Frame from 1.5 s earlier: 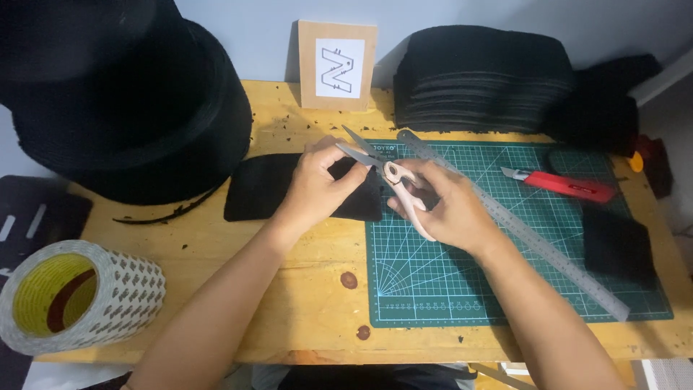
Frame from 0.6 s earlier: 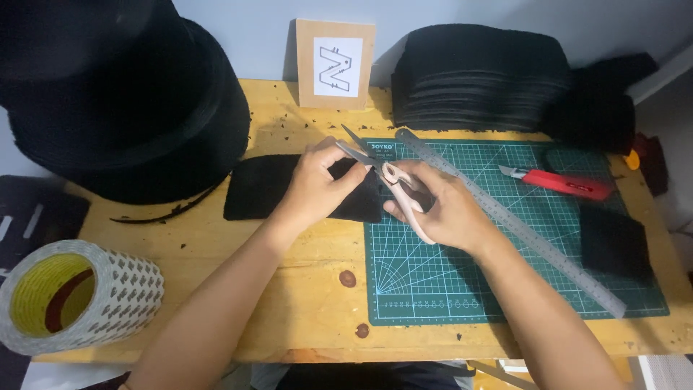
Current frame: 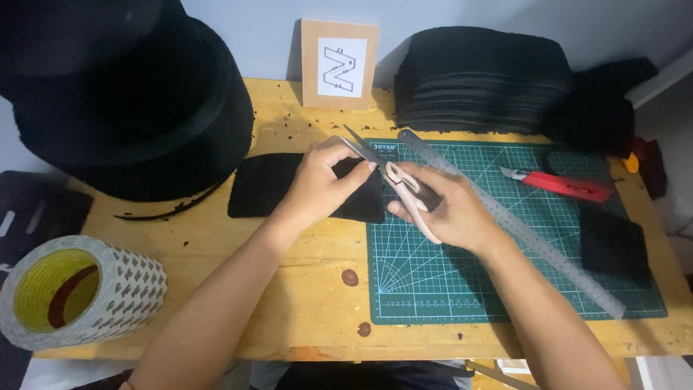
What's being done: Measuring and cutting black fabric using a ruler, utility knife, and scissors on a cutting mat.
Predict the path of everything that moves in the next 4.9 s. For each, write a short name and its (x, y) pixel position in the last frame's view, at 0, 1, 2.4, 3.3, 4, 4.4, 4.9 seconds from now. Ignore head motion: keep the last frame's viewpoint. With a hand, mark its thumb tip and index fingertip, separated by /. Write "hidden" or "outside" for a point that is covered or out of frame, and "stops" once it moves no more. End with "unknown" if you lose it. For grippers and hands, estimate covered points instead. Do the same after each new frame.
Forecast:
pale pink-handled scissors: (392, 174) (393, 177) (469, 123) (524, 113) (487, 120) (496, 116) (494, 118)
black fabric strip with rounded corners: (287, 186) (288, 188) (373, 181) (406, 132) (385, 136) stops
left hand: (372, 163)/(373, 157) (376, 164)/(374, 162) (361, 167)/(354, 154) (329, 147)/(324, 107) (315, 117)/(319, 102) (292, 110)/(310, 94) (325, 134)/(324, 100)
right hand: (391, 209)/(392, 168) (389, 211)/(391, 172) (438, 157)/(459, 129) (477, 138)/(513, 117) (449, 152)/(477, 128) (458, 147)/(483, 126) (453, 149)/(474, 129)

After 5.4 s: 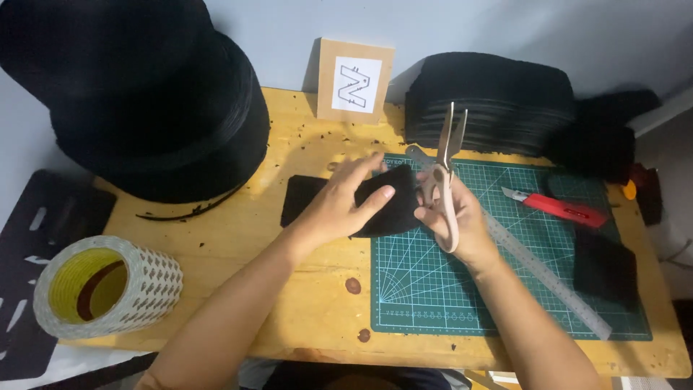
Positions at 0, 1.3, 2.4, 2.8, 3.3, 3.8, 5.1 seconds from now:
pale pink-handled scissors: (444, 175) (416, 184) (402, 193) stops
black fabric strip with rounded corners: (363, 200) (347, 210) (348, 218) stops
left hand: (391, 197)/(382, 158) (377, 169)/(375, 163) (380, 182)/(380, 171) (382, 180)/(380, 170) (383, 180)/(383, 173) stops
right hand: (410, 212)/(416, 187) (403, 214)/(414, 165) (395, 217)/(403, 178) (391, 217)/(401, 180) (396, 215)/(400, 181) (391, 223)/(400, 183) (390, 223)/(399, 185)

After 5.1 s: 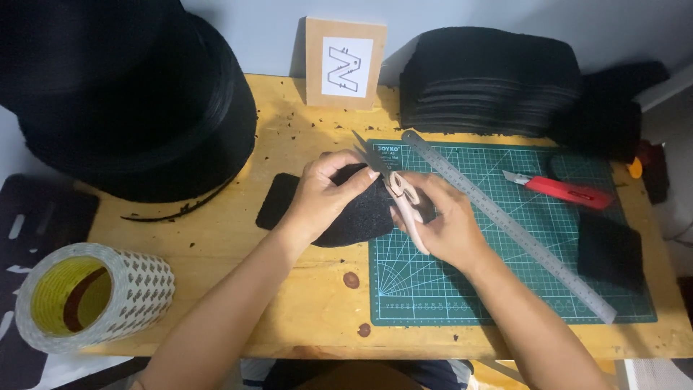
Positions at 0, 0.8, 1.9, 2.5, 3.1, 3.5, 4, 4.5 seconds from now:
pale pink-handled scissors: (395, 186) (396, 188) (416, 172) (408, 179) (396, 181) stops
left hand: (382, 172)/(379, 167) (383, 172)/(380, 167) (382, 174)/(383, 162) (375, 157)/(378, 151) (371, 166)/(374, 158) (372, 169)/(373, 162) (377, 170)/(377, 162) (379, 169)/(381, 164)
right hand: (387, 217)/(395, 177) (390, 216)/(395, 179) (397, 205)/(402, 172) (394, 207)/(403, 171) (387, 207)/(400, 164) (387, 208)/(400, 169) (385, 213)/(397, 172) (383, 214)/(395, 176)

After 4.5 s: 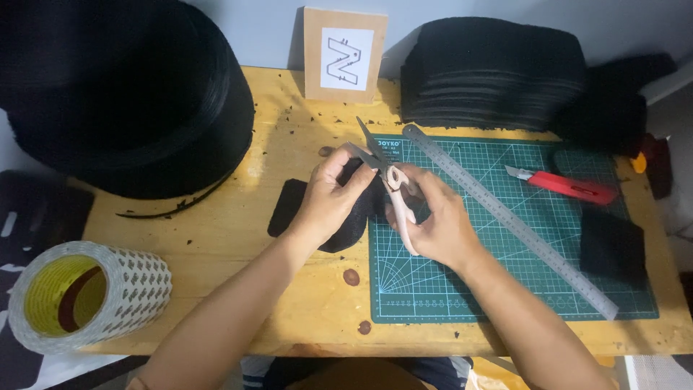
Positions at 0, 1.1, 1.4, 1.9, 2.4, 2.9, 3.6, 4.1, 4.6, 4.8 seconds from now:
pale pink-handled scissors: (392, 180) (395, 180) (408, 175) (408, 179) (402, 181) (401, 182) (399, 184) (401, 178) (411, 173) (438, 152)
black fabric strip with rounded corners: (348, 223) (346, 224) (342, 221) (329, 217) (330, 219) (330, 219) (332, 221) (338, 220) (343, 205) (352, 203)
left hand: (378, 164)/(379, 158) (380, 164)/(380, 160) (375, 161)/(375, 155) (374, 159)/(377, 152) (378, 173)/(379, 157) (376, 172)/(380, 164) (380, 177)/(381, 170) (379, 173)/(383, 167) (374, 155)/(373, 145) (371, 158)/(365, 147)
right hand: (382, 210)/(394, 171) (383, 213)/(393, 173) (391, 207)/(391, 171) (402, 208)/(405, 159) (401, 211)/(402, 164) (399, 210)/(398, 168) (395, 215)/(394, 174) (392, 207)/(397, 174) (395, 208)/(397, 172) (410, 190)/(419, 162)

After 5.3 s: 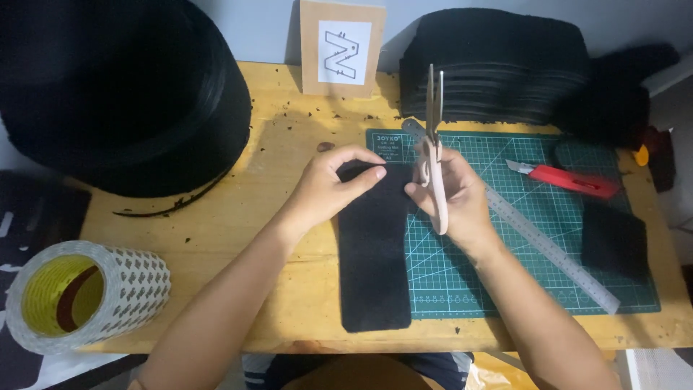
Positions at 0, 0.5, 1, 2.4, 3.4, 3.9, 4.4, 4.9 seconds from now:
pale pink-handled scissors: (433, 152) (425, 154) (417, 157) (399, 174) (399, 176) (412, 167) (409, 173) (406, 178)
black fabric strip with rounded corners: (375, 245) (388, 259) (382, 233) (382, 231) (379, 231) (373, 232) (365, 237) (366, 242)
left hand: (383, 175)/(384, 161) (390, 181)/(390, 170) (379, 160)/(373, 147) (376, 159)/(376, 151) (379, 159)/(379, 155) (372, 156)/(371, 151) (373, 164)/(375, 154) (374, 173)/(380, 162)
right hand: (405, 189)/(419, 153) (400, 192)/(412, 156) (398, 193)/(406, 159) (396, 200)/(406, 161) (392, 203)/(399, 163) (402, 198)/(406, 160) (408, 198)/(412, 155) (406, 202)/(409, 162)

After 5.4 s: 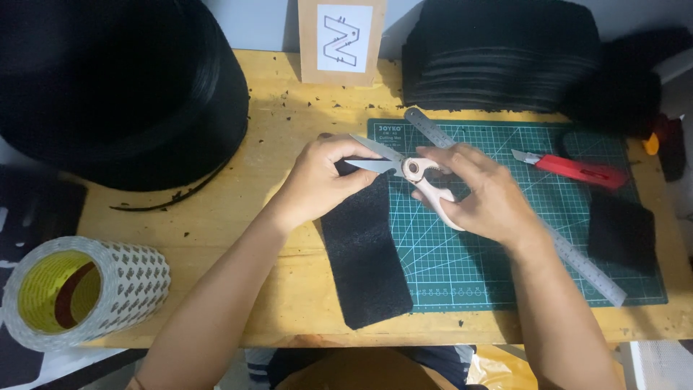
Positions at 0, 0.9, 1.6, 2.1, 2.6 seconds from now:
pale pink-handled scissors: (412, 172) (410, 176) (408, 180) (417, 164) (429, 145)
black fabric strip with rounded corners: (364, 243) (361, 247) (360, 248) (371, 234) (361, 164)
left hand: (381, 171)/(385, 158) (382, 176)/(384, 164) (385, 182)/(386, 171) (380, 155)/(377, 145) (317, 100)/(314, 91)
right hand: (419, 197)/(418, 155) (415, 204)/(410, 159) (412, 208)/(405, 162) (414, 196)/(414, 158) (413, 176)/(431, 138)

